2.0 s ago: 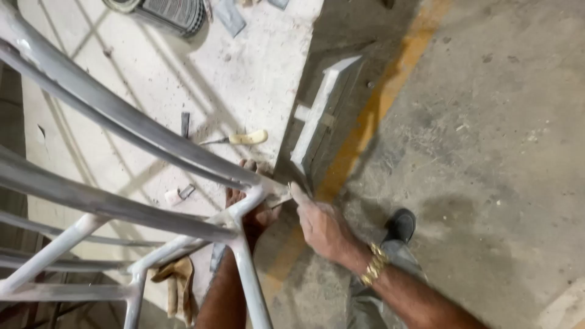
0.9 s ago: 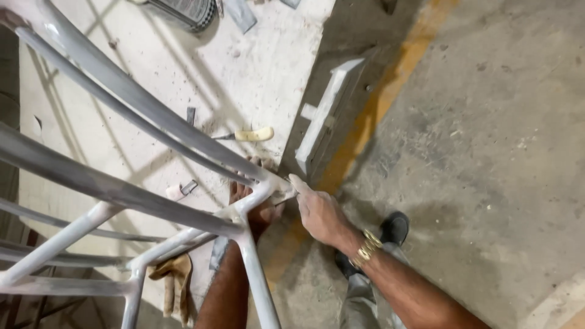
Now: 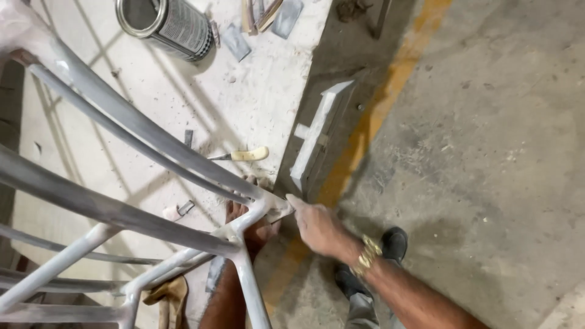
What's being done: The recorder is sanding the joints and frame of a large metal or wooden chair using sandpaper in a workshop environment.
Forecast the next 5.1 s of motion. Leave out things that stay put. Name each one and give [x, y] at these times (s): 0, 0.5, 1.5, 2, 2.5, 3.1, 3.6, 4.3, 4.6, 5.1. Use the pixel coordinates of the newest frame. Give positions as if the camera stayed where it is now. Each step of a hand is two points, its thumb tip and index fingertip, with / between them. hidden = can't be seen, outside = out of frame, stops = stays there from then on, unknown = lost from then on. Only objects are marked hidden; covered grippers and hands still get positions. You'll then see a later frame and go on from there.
folded reddish-brown sandpaper piece: [290, 203] [293, 196] [291, 190] [294, 186] [291, 175] [292, 190] [277, 215] [289, 176] stops
left hand: [280, 200]/[266, 173] [277, 197]/[263, 171] [276, 194]/[260, 172] [281, 188]/[265, 167] [280, 188]/[264, 165] [274, 180]/[264, 161] [274, 179]/[266, 161] [277, 187]/[268, 165] stops
right hand: [299, 212]/[294, 196] [300, 207]/[295, 185] [297, 210]/[299, 181] [301, 193]/[296, 175] [301, 186]/[297, 170] [301, 204]/[297, 182] [291, 232]/[283, 205] [294, 194]/[298, 169] [303, 190]/[304, 169] [298, 192]/[300, 168]

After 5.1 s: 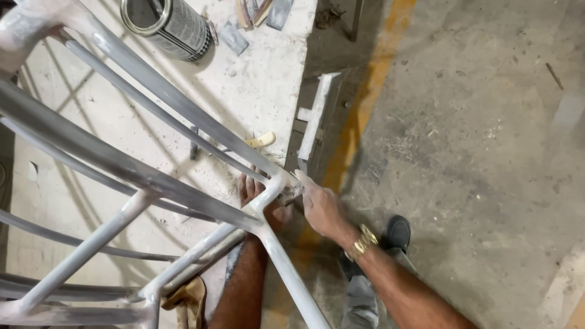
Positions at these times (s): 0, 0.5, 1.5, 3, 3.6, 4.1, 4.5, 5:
folded reddish-brown sandpaper piece: [298, 179] [302, 186] [341, 208] [297, 178] [297, 190] [297, 192] [299, 195] [365, 227]
left hand: [285, 188]/[274, 171] [284, 194]/[274, 174] [287, 187]/[271, 170] [285, 191]/[269, 173] [285, 192]/[268, 174] [294, 193]/[271, 172] [290, 193]/[264, 171] [303, 226]/[275, 206]
right hand: [306, 193]/[304, 171] [309, 199]/[306, 178] [353, 209]/[344, 206] [308, 187]/[302, 177] [308, 200]/[300, 181] [308, 200]/[299, 181] [310, 212]/[304, 188] [375, 234]/[364, 226]

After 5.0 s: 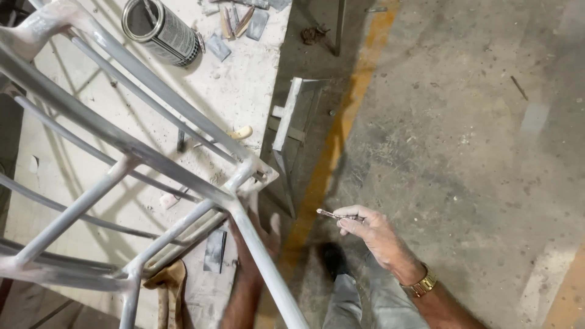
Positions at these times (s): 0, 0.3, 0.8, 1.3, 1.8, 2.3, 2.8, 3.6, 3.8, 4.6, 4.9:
folded reddish-brown sandpaper piece: [335, 216] [338, 236] [370, 230] [388, 236] [416, 230] [429, 224] [429, 227] [406, 231] [383, 236] [317, 257] [322, 261]
left hand: [278, 215]/[251, 194] [337, 242]/[323, 225] [362, 239]/[363, 238] [376, 229]/[386, 237] [411, 231]/[414, 223] [421, 229]/[423, 216] [420, 228]/[418, 228] [394, 238]/[403, 235] [370, 237]/[378, 234] [311, 262]/[306, 257] [306, 263]/[305, 263]
right hand: [343, 222]/[335, 215] [347, 240]/[341, 230] [375, 233]/[366, 223] [406, 230]/[393, 212] [424, 231]/[415, 233] [436, 221]/[427, 225] [448, 211]/[424, 219] [414, 220]/[401, 223] [395, 229]/[384, 227] [328, 255]/[327, 255] [336, 254]/[331, 249]

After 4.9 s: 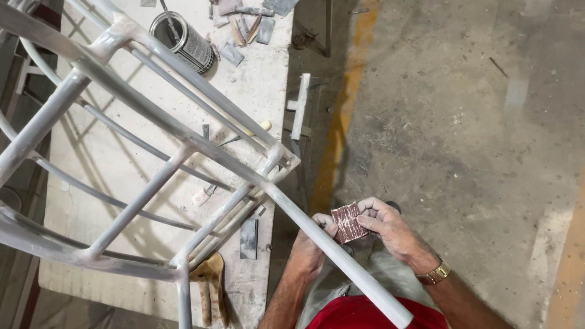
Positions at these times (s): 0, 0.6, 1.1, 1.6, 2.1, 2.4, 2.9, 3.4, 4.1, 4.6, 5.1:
folded reddish-brown sandpaper piece: [348, 223] [354, 221] [352, 214] [353, 211] [354, 209] [354, 216] [353, 215] [350, 213] [345, 213] [340, 190] [309, 167]
left hand: [334, 223]/[332, 226] [342, 222]/[341, 219] [342, 217]/[333, 199] [344, 219]/[344, 201] [347, 219]/[340, 199] [345, 215]/[345, 215] [342, 212]/[346, 212] [352, 216]/[348, 212] [343, 218]/[340, 215] [306, 227]/[306, 214] [264, 205]/[245, 197]
right hand: [360, 217]/[354, 213] [363, 217]/[359, 213] [361, 213]/[357, 190] [361, 207]/[353, 188] [361, 215]/[355, 193] [362, 215]/[358, 214] [360, 211]/[352, 212] [356, 216]/[347, 204] [347, 213]/[342, 213] [348, 190]/[337, 187] [311, 175]/[311, 160]

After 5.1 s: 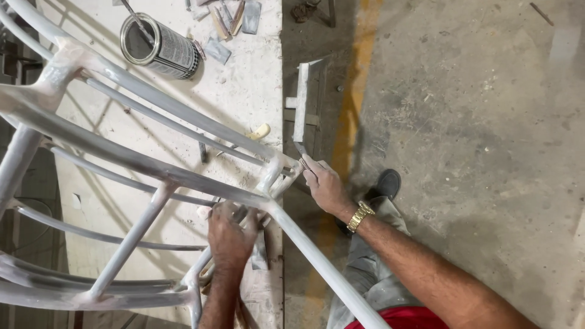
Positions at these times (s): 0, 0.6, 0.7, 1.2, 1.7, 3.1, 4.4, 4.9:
left hand: [257, 210]/[237, 202] [262, 208]/[250, 195] [265, 205]/[249, 188] [267, 207]/[253, 199] [266, 206]/[253, 198] [264, 198]/[253, 198] [265, 198]/[246, 187] [261, 195]/[247, 191]
right hand: [306, 173]/[305, 155] [304, 184]/[306, 164] [302, 186]/[306, 165] [307, 179]/[309, 161] [307, 178]/[309, 168] [310, 173]/[301, 159] [313, 167]/[305, 162] [299, 169]/[300, 154]

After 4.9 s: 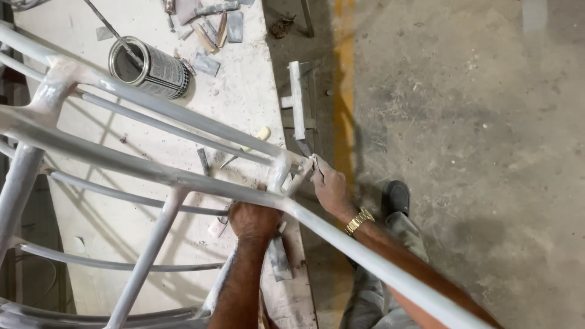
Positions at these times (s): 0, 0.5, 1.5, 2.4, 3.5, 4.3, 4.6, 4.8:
folded reddish-brown sandpaper piece: [314, 163] [311, 164] [310, 165] [312, 168] [311, 176] [313, 177] [313, 173] [312, 171]
right hand: [315, 170]/[313, 155] [319, 182]/[321, 158] [316, 183]/[315, 159] [321, 163]/[310, 159] [320, 173]/[313, 165] [317, 175]/[308, 184] [320, 170]/[312, 170] [322, 164]/[310, 172]

